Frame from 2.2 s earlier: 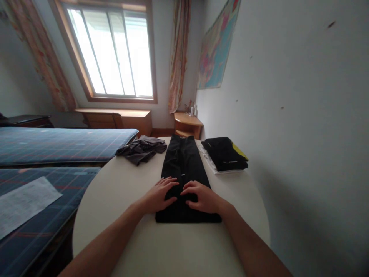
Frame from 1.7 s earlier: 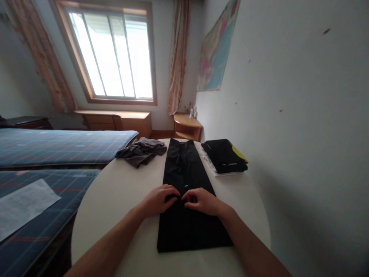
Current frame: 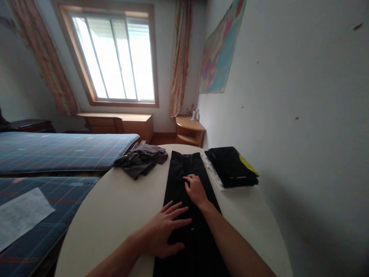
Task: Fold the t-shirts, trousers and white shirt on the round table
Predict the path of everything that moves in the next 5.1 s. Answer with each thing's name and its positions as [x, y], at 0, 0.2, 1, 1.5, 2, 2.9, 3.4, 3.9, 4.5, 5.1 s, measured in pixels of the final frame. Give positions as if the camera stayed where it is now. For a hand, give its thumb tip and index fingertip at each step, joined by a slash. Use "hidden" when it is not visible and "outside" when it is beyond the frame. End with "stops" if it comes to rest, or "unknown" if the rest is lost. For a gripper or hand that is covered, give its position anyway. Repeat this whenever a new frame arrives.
black garment: [190, 212] [190, 211] [188, 208] [188, 205] [189, 204] [187, 205] [188, 206] [188, 201] [188, 199] [188, 203]
left hand: [177, 252]/[194, 222] [179, 255]/[195, 219] [178, 218]/[182, 209] [176, 227]/[182, 212] [177, 244]/[185, 221] outside/[181, 258] outside/[177, 272] outside/[176, 272] outside/[178, 269] [151, 269]/[166, 255]
right hand: [187, 182]/[183, 178] [186, 182]/[183, 177] [188, 221]/[191, 202] [194, 223]/[191, 221] [194, 237]/[187, 235] [191, 252]/[189, 244] outside/[184, 254] outside/[187, 255] [197, 270]/[186, 257] [209, 269]/[190, 260]

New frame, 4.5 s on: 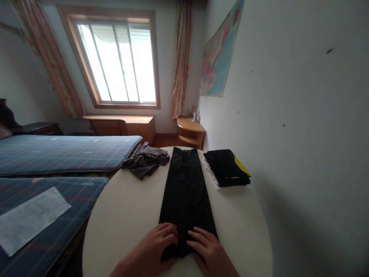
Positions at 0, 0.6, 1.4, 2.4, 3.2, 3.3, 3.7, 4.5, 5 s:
black garment: [187, 197] [187, 200] [187, 202] [187, 192] [186, 219] [186, 222] [187, 223] [187, 215] [189, 223]
left hand: [170, 261]/[179, 251] [157, 251]/[169, 240] [152, 250]/[173, 241] [172, 177]/[173, 175] [165, 208]/[167, 207] [165, 208]/[166, 205] [167, 222]/[169, 215] [175, 175]/[178, 170] [174, 181]/[176, 176]
right hand: [194, 253]/[186, 243] [204, 252]/[188, 245] [213, 260]/[197, 236] [204, 180]/[204, 170] [203, 253]/[198, 250] [202, 236]/[198, 235] [201, 224]/[201, 217] [200, 178]/[198, 177] [197, 182]/[196, 179]

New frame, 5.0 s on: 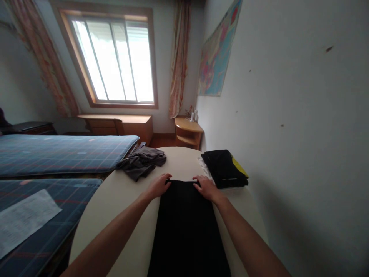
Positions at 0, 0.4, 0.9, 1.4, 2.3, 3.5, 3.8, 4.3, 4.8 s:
black garment: [186, 227] [185, 228] [185, 229] [182, 198] [180, 217] [182, 217] [183, 219] [190, 224] [191, 228]
left hand: [170, 182]/[173, 177] [177, 190]/[177, 181] [165, 189]/[168, 184] [163, 169]/[167, 164] [156, 231]/[165, 226] [164, 233]/[167, 228] [173, 216]/[177, 198] [175, 220]/[182, 197] [172, 212]/[171, 192]
right hand: [194, 184]/[193, 180] [188, 191]/[188, 183] [201, 191]/[196, 185] [200, 171]/[196, 163] [210, 227]/[194, 217] [176, 247]/[169, 223] [179, 212]/[176, 201] [182, 198]/[185, 195] [189, 202]/[188, 199]

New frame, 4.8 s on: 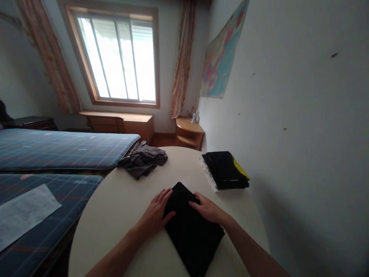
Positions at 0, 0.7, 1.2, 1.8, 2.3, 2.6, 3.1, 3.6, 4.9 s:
black garment: [191, 228] [221, 160] [225, 169] stops
grey printed t-shirt: [142, 161] [142, 161] [142, 161] [142, 161] [143, 161] [151, 182] [162, 186] [171, 196] [177, 217]
left hand: [173, 211]/[173, 191] [168, 206]/[169, 191] [168, 207]/[169, 191] [162, 191]/[164, 181] [147, 181]/[151, 176] [173, 209]/[179, 205] [157, 194]/[157, 178] [161, 211]/[172, 213] [146, 217]/[153, 188]
right hand: [190, 202]/[189, 199] [221, 146]/[222, 141] [223, 156]/[227, 152] [200, 169]/[199, 164] [186, 192]/[185, 186] [183, 206]/[177, 192] [200, 190]/[196, 186] [196, 195]/[188, 186] [198, 204]/[196, 189]

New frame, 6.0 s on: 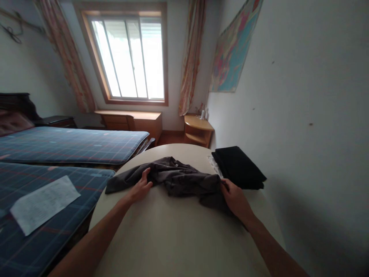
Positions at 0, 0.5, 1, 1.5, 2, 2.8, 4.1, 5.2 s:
grey printed t-shirt: [176, 178] [176, 178] [183, 177] [176, 179] [178, 180] [178, 189] [176, 218] [171, 210]
left hand: [152, 181]/[150, 169] [157, 184]/[158, 181] [133, 164]/[133, 163] [153, 197]/[153, 189] [125, 174]/[124, 173] [148, 209]/[152, 207] [160, 214]/[161, 214] [158, 176]/[154, 169]
right hand: [218, 184]/[215, 183] [207, 186]/[204, 178] [235, 164]/[236, 159] [214, 210]/[207, 207] [242, 189]/[228, 184] [217, 217]/[211, 218] outside [187, 197]/[195, 190]

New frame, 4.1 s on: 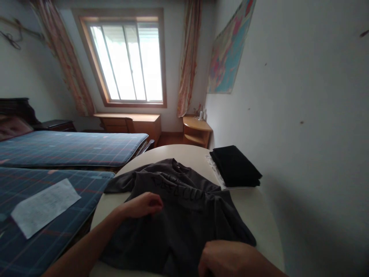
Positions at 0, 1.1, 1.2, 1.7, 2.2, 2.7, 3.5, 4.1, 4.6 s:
grey printed t-shirt: [175, 215] [170, 209] [167, 207] [168, 195] [171, 196] [175, 206] [173, 205] [173, 197] [175, 201]
left hand: [159, 212]/[160, 212] [157, 176]/[153, 169] [155, 176]/[150, 169] [150, 167]/[144, 165] [155, 165]/[155, 163] [177, 200]/[182, 185] [163, 186]/[157, 177] [161, 169]/[158, 164] [163, 181]/[160, 173]
right hand: outside [186, 196]/[193, 189] [180, 193]/[188, 182] [177, 166]/[180, 162] [183, 166]/[182, 164] [181, 183]/[184, 171] [178, 201]/[186, 185] [183, 178]/[186, 171] [185, 184]/[189, 176]

